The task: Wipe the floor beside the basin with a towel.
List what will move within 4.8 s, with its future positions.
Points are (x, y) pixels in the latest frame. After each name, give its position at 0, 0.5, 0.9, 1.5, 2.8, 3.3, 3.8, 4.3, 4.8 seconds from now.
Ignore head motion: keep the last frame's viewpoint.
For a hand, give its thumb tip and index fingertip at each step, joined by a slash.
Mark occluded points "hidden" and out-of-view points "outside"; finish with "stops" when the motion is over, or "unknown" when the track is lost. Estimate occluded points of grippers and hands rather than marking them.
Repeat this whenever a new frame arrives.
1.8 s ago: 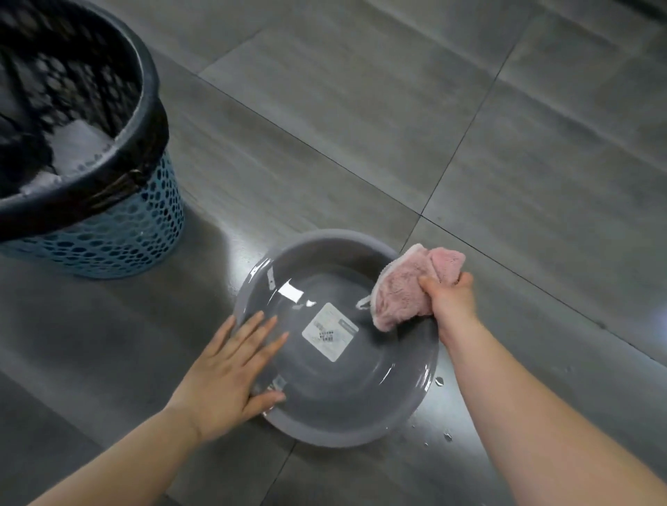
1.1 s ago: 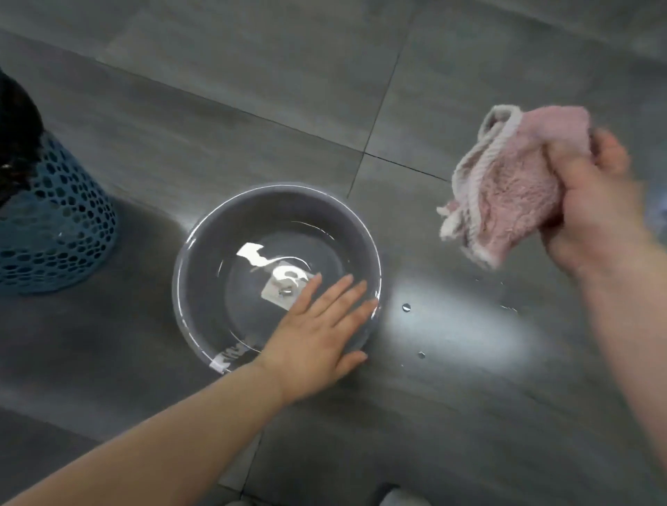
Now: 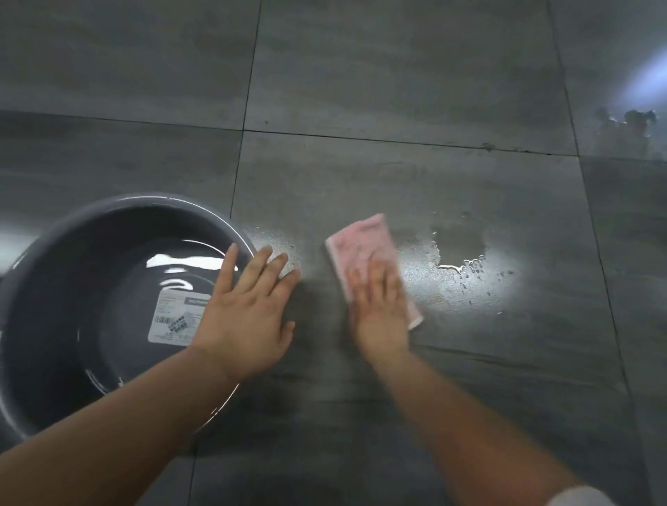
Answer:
pink towel with white trim: (372, 271) (555, 305) (383, 233) (380, 253) (283, 465) outside (359, 425) (496, 325) hidden
left hand: (290, 318)/(280, 282) (318, 304)/(305, 278) (310, 309)/(309, 285) (305, 306)/(308, 285) (81, 492)/(69, 419) (85, 493)/(79, 420) (239, 442)/(249, 372) (265, 421)/(278, 391) unknown
right hand: (351, 310)/(356, 267) (522, 305)/(543, 293) (378, 265)/(369, 241) (374, 284)/(366, 256) (321, 489)/(281, 470) outside (372, 478)/(349, 432) (494, 342)/(484, 317) unknown

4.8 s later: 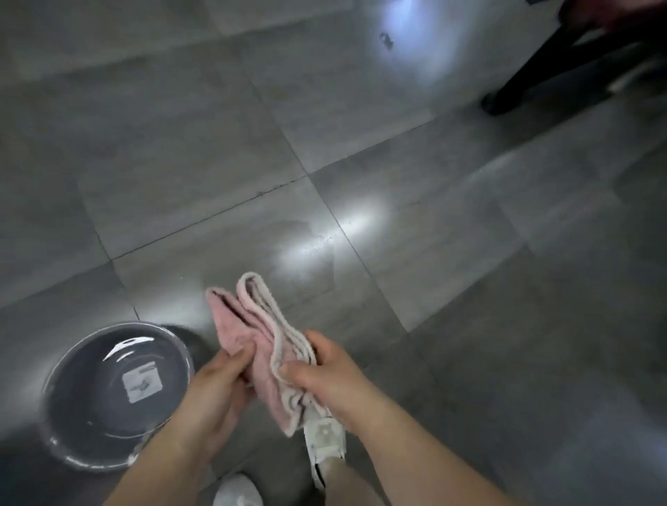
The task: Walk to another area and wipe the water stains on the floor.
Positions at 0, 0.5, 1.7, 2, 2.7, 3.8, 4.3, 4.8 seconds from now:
pink towel with white trim: (266, 349) outside outside (656, 394) (586, 360) (570, 346) (567, 361) (574, 363)
left hand: (265, 334)/(276, 333) outside outside (593, 377)/(580, 367) (573, 364)/(551, 339) (570, 367)/(547, 336) (554, 363)/(547, 336) (553, 362)/(547, 336)
right hand: (266, 375)/(272, 346) outside outside (654, 390)/(654, 390) (591, 382)/(581, 362) (578, 365)/(568, 347) (573, 381)/(565, 361) (569, 378)/(568, 366)

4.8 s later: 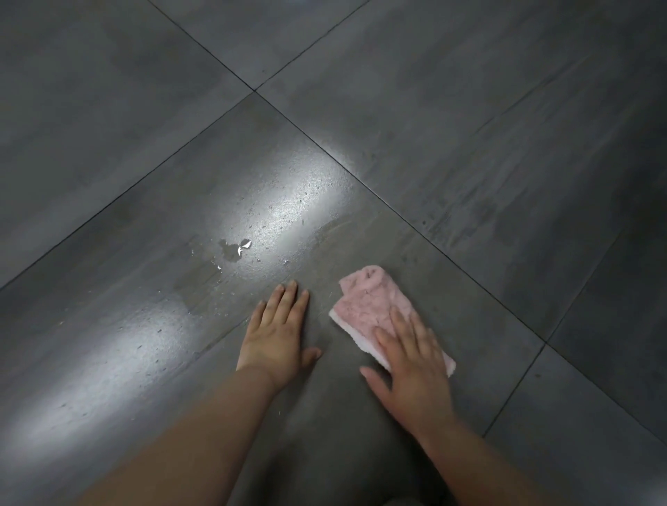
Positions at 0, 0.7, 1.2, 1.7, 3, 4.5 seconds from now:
pink towel with white trim: (386, 319) (277, 349) (257, 334) (209, 269) (153, 293) (72, 312)
left hand: (323, 333)/(303, 272) (89, 342)/(70, 310) (86, 392)/(31, 355) (91, 395)/(13, 361) (97, 397)/(35, 353) outside
right hand: (367, 363)/(377, 329) (299, 399)/(283, 358) (265, 380)/(243, 350) (216, 306)/(198, 272) (174, 317)/(136, 291) (61, 343)/(80, 294)

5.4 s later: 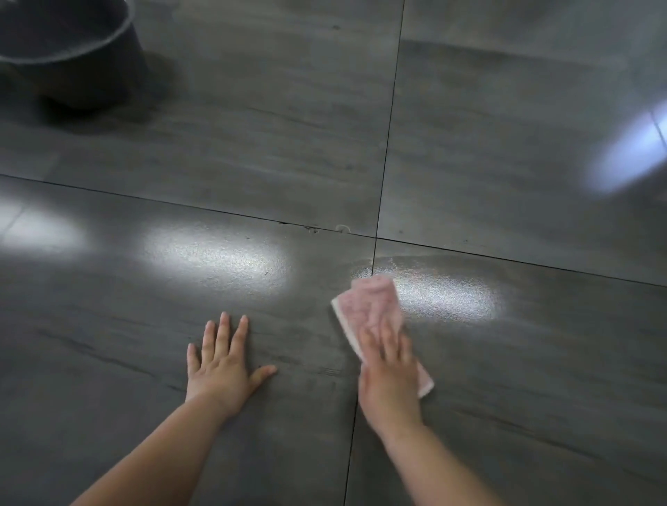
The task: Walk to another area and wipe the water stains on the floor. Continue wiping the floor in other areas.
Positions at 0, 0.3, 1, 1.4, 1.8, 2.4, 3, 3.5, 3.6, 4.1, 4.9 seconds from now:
pink towel with white trim: (378, 332) (425, 345) (365, 340) (230, 380) (449, 362) (591, 431) (653, 440) (498, 347) (535, 337) hidden hidden
left hand: (275, 352)/(238, 304) (245, 438)/(216, 369) (188, 483)/(134, 412) (181, 484)/(122, 412) (230, 458)/(208, 379) (376, 453)/(357, 365) (365, 439)/(345, 349) (362, 408)/(346, 343) (387, 380)/(358, 330) unknown
right hand: (363, 377)/(361, 335) (431, 391)/(418, 352) (370, 384)/(356, 347) (255, 403)/(223, 377) (425, 400)/(434, 360) (565, 484)/(568, 451) (620, 447)/(655, 428) (518, 377)/(497, 336) (566, 362)/(541, 319) unknown

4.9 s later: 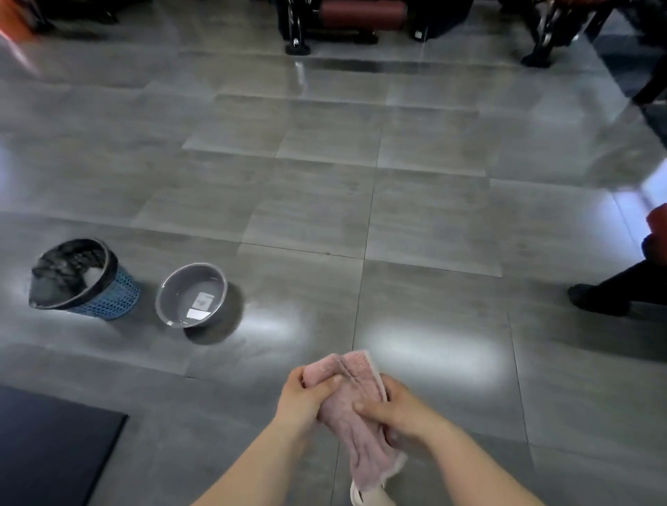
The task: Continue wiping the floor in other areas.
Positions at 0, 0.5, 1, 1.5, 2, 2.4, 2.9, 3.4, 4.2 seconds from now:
pink towel with white trim: (355, 414) (359, 250) (370, 235) (405, 267) (373, 250) (413, 251) (401, 242) (396, 243) (403, 257)
left hand: (345, 380)/(330, 370) (345, 226)/(342, 235) (348, 225)/(345, 226) (348, 250)/(348, 238) (344, 261)/(340, 244) (342, 264)/(340, 244) (336, 263)/(340, 245) (337, 264)/(341, 246) (324, 264)/(314, 253)
right hand: (353, 410)/(349, 389) (360, 243)/(357, 238) (372, 230)/(368, 224) (394, 268)/(408, 258) (374, 254)/(375, 238) (407, 250)/(418, 246) (398, 243)/(402, 235) (393, 248)/(396, 241) (393, 263)/(401, 258)

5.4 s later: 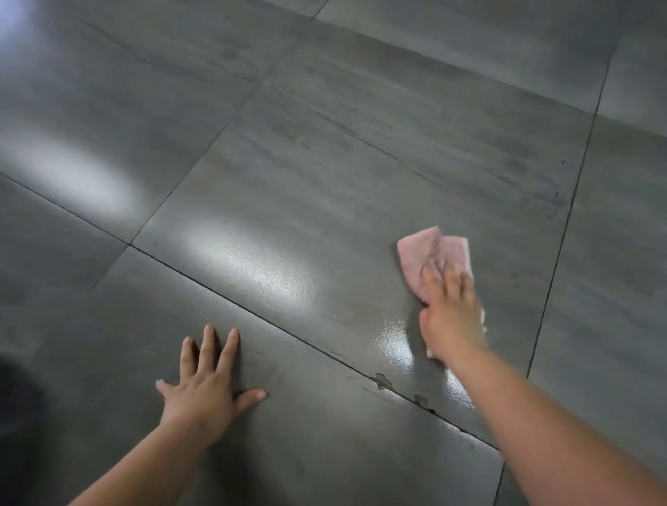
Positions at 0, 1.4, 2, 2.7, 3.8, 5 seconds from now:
pink towel with white trim: (440, 280) (399, 387) (610, 487) (508, 475) outside hidden
left hand: (268, 381)/(231, 322) (196, 394)/(191, 356) (376, 394)/(372, 343) (386, 407)/(374, 345) (515, 449)/(462, 395) unknown
right hand: (432, 307)/(427, 259) (408, 481)/(383, 401) outside/(575, 481) outside/(493, 476) outside unknown

